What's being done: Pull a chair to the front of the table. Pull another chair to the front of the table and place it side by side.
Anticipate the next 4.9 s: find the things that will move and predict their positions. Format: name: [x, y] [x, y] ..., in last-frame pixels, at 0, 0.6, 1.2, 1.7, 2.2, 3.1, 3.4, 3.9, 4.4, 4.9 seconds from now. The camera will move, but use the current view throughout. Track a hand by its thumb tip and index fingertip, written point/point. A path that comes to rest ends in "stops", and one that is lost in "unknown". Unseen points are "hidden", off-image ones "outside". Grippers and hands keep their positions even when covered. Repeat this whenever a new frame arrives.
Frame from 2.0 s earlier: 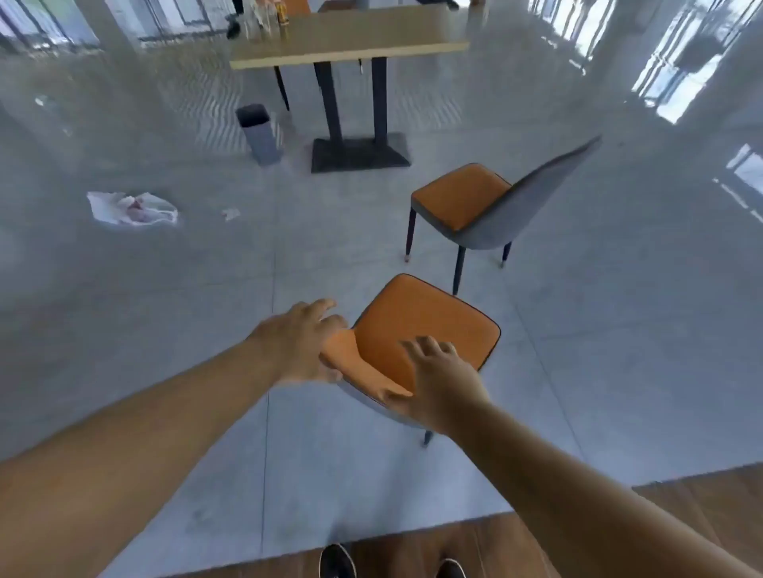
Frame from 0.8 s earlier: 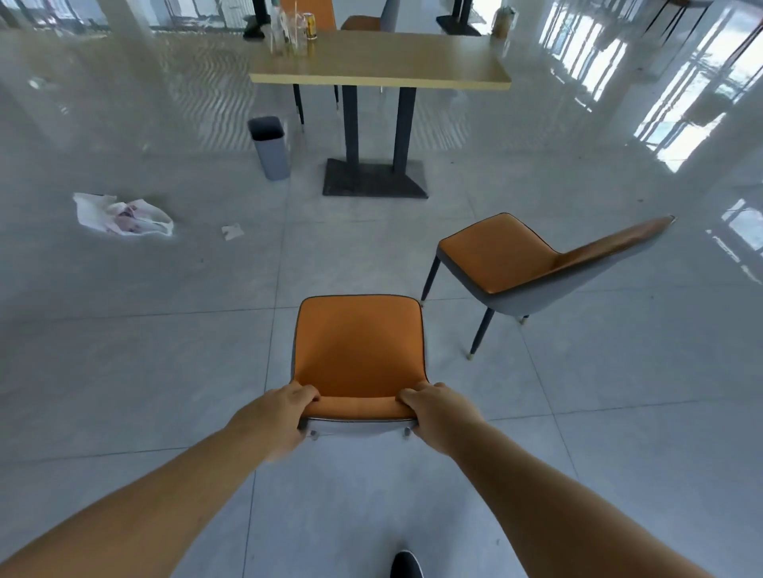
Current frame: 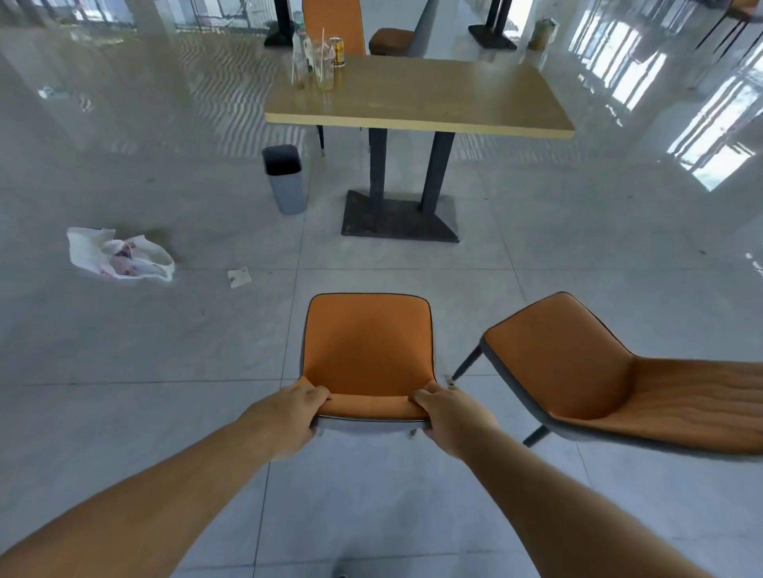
orange chair with grey back: [368, 365] [362, 265] [358, 207] [360, 195] [353, 198] stops
orange chair with grey back: [608, 387] [608, 387] [608, 387] [608, 387] [608, 387] [608, 387] [608, 387] [568, 364] [574, 370] [541, 323]
left hand: [322, 420]/[328, 402] [328, 269]/[334, 258] [325, 183]/[331, 175] [329, 163]/[333, 154] [463, 129]/[461, 115] outside outside outside outside/[762, 414] [660, 351]/[648, 329]
right hand: [420, 418]/[413, 404] [400, 267]/[395, 262] [386, 184]/[385, 182] [384, 163]/[385, 161] [505, 171]/[526, 156] outside outside outside outside [696, 338]/[672, 324]

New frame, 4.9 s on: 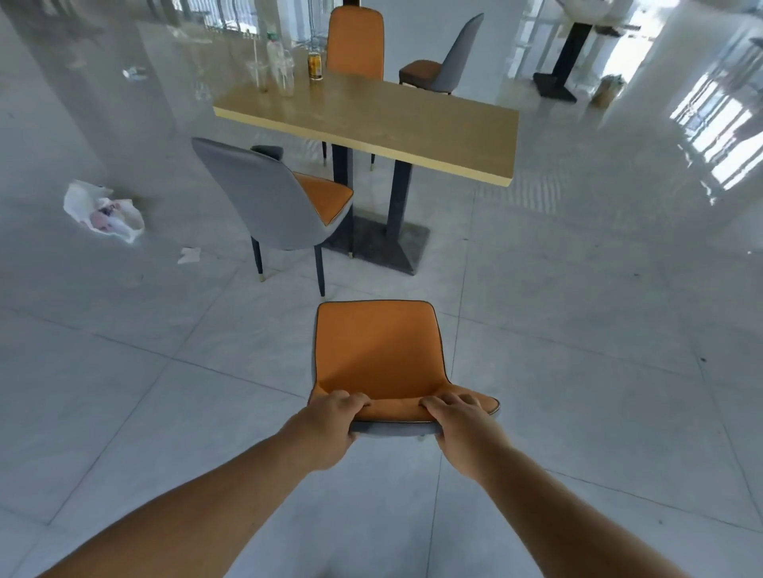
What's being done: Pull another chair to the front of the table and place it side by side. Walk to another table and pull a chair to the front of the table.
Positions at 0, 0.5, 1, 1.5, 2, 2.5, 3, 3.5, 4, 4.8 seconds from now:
orange chair with grey back: [284, 203] [284, 203] [284, 203] [276, 191] [274, 181] [272, 162] stops
orange chair with grey back: [384, 369] [386, 283] [385, 218] [379, 203] [367, 195] [376, 197] stops
left hand: [363, 424]/[372, 396] [351, 292]/[361, 278] [345, 211]/[355, 201] [303, 176]/[307, 167] [251, 168]/[260, 164] [318, 82]/[320, 73] outside outside outside outside
right hand: [434, 425]/[422, 401] [406, 304]/[400, 289] [390, 220]/[388, 209] [369, 200]/[377, 195] [338, 189]/[338, 192] [348, 96]/[371, 90] outside outside outside outside

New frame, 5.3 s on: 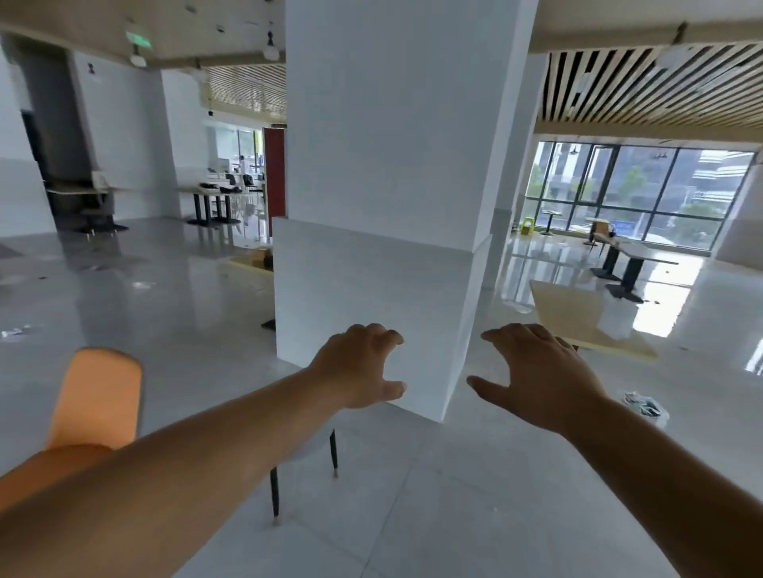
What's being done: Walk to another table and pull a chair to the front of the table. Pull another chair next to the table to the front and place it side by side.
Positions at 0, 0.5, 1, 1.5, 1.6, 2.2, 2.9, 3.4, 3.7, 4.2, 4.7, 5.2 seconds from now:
orange chair with grey back: [308, 447] [308, 447] [308, 447] [292, 418] [292, 418] [249, 482] outside outside outside outside stops
left hand: [406, 384]/[399, 336] [355, 331]/[338, 310] [321, 367]/[304, 360] [311, 389]/[306, 386] [308, 390]/[305, 389] [304, 434]/[303, 431] [233, 544]/[228, 547] outside outside [98, 521]/[35, 566] [125, 360]/[85, 378] [132, 345]/[106, 368]
right hand: [468, 376]/[483, 331] [375, 320]/[374, 302] [340, 348]/[334, 338] [337, 374]/[328, 373] [336, 374]/[328, 373] [311, 403]/[301, 402] [200, 497]/[191, 506] [51, 564]/[48, 567] outside [46, 497]/outside [110, 362]/[76, 360] [127, 345]/[100, 354]

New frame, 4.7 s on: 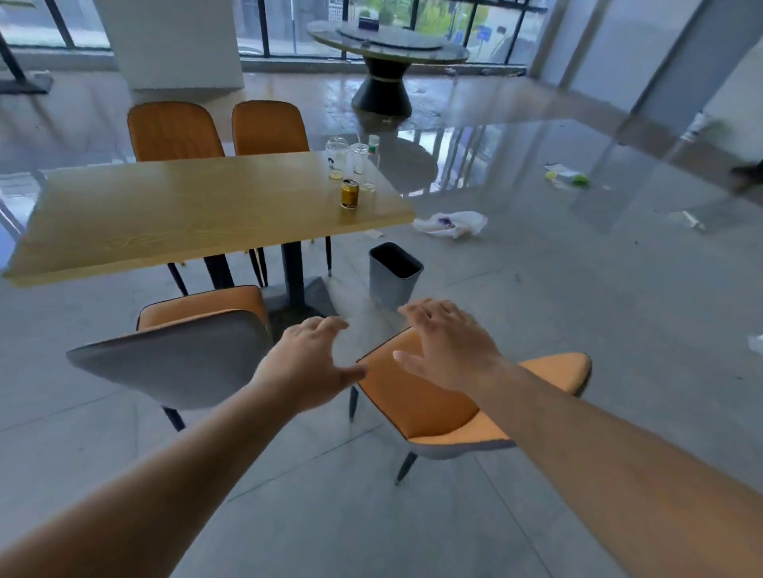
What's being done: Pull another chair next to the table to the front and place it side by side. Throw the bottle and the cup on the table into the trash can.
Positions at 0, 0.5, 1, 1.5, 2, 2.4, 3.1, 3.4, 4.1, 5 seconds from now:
orange chair with grey back: [191, 352] [191, 352] [191, 352] [191, 352] [191, 352] [196, 344] [203, 330] [208, 326] [247, 290] [247, 290]
orange chair with grey back: [459, 405] [459, 405] [447, 378] [379, 333] [351, 296] [354, 290] [342, 295] [338, 295] [358, 284] [358, 284]
left hand: [374, 367]/[347, 317] [568, 420]/[514, 386] [519, 415]/[513, 394] [398, 347]/[398, 332] [356, 294]/[358, 282] [301, 316]/[286, 300] [236, 323]/[234, 317] [247, 319]/[240, 319] [351, 43]/[317, 10] outside
right hand: [394, 350]/[404, 307] [571, 413]/[554, 377] [551, 386]/[536, 375] [435, 334]/[429, 320] [393, 284]/[389, 273] [354, 299]/[353, 287] [326, 302]/[325, 303] [322, 301]/[321, 302] [374, 51]/[394, 23] outside

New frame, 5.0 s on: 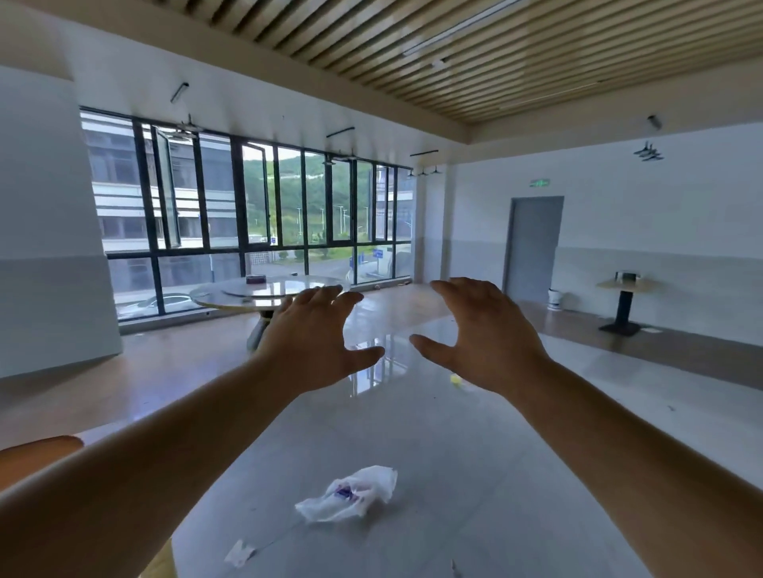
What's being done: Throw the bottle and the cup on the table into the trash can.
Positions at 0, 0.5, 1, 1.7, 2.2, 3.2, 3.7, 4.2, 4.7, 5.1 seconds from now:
clear plastic bottle with white cap: [117, 576] [117, 576] [117, 576] [117, 576] [117, 576] [119, 569] [161, 530] [206, 566] outside outside
clear plastic cup with straw: [122, 538] [122, 538] [122, 538] [122, 538] [122, 538] [116, 544] [128, 517] [185, 553] [204, 577] outside
left hand: [381, 349]/[360, 292] [393, 299]/[381, 271] [339, 318]/[325, 299] [146, 409]/[87, 415] [139, 468]/[81, 507] [135, 546]/[108, 575] [174, 510]/[146, 538] [215, 552]/[199, 572] outside outside
right hand: [414, 335]/[436, 284] [416, 301]/[428, 279] [351, 303]/[351, 290] [156, 399]/[123, 389] [128, 469]/[73, 479] [147, 531]/[101, 532] [163, 503]/[113, 504] [215, 533]/[169, 546] [224, 563]/[189, 569] outside

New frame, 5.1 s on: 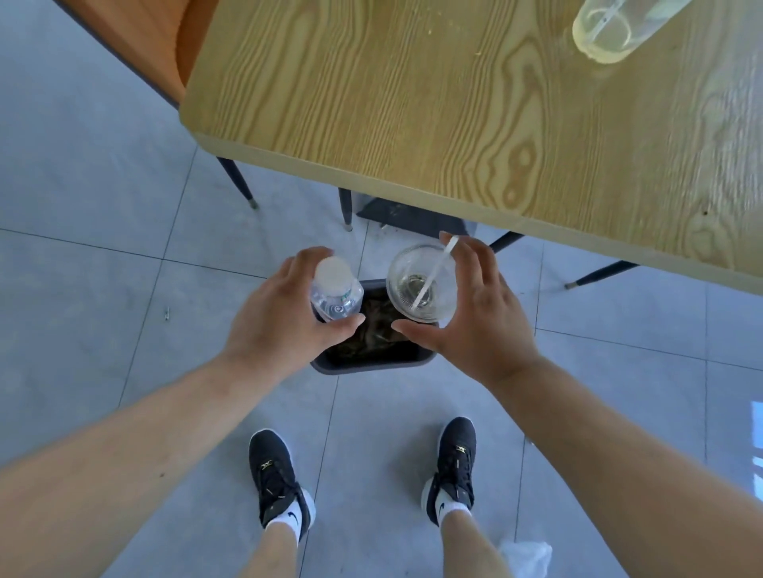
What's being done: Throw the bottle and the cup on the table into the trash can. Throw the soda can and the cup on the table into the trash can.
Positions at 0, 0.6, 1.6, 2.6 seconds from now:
clear plastic bottle with white cap: [336, 292] [352, 289] [352, 289] hidden
gold soda can: outside outside outside [329, 318]
clear dome-lid cup with straw: [620, 26] [620, 26] [563, 82] [443, 323]
left hand: [360, 317]/[327, 258] outside [464, 26]/outside [354, 342]/[323, 294]
right hand: [397, 325]/[446, 243] outside outside [413, 352]/[467, 288]

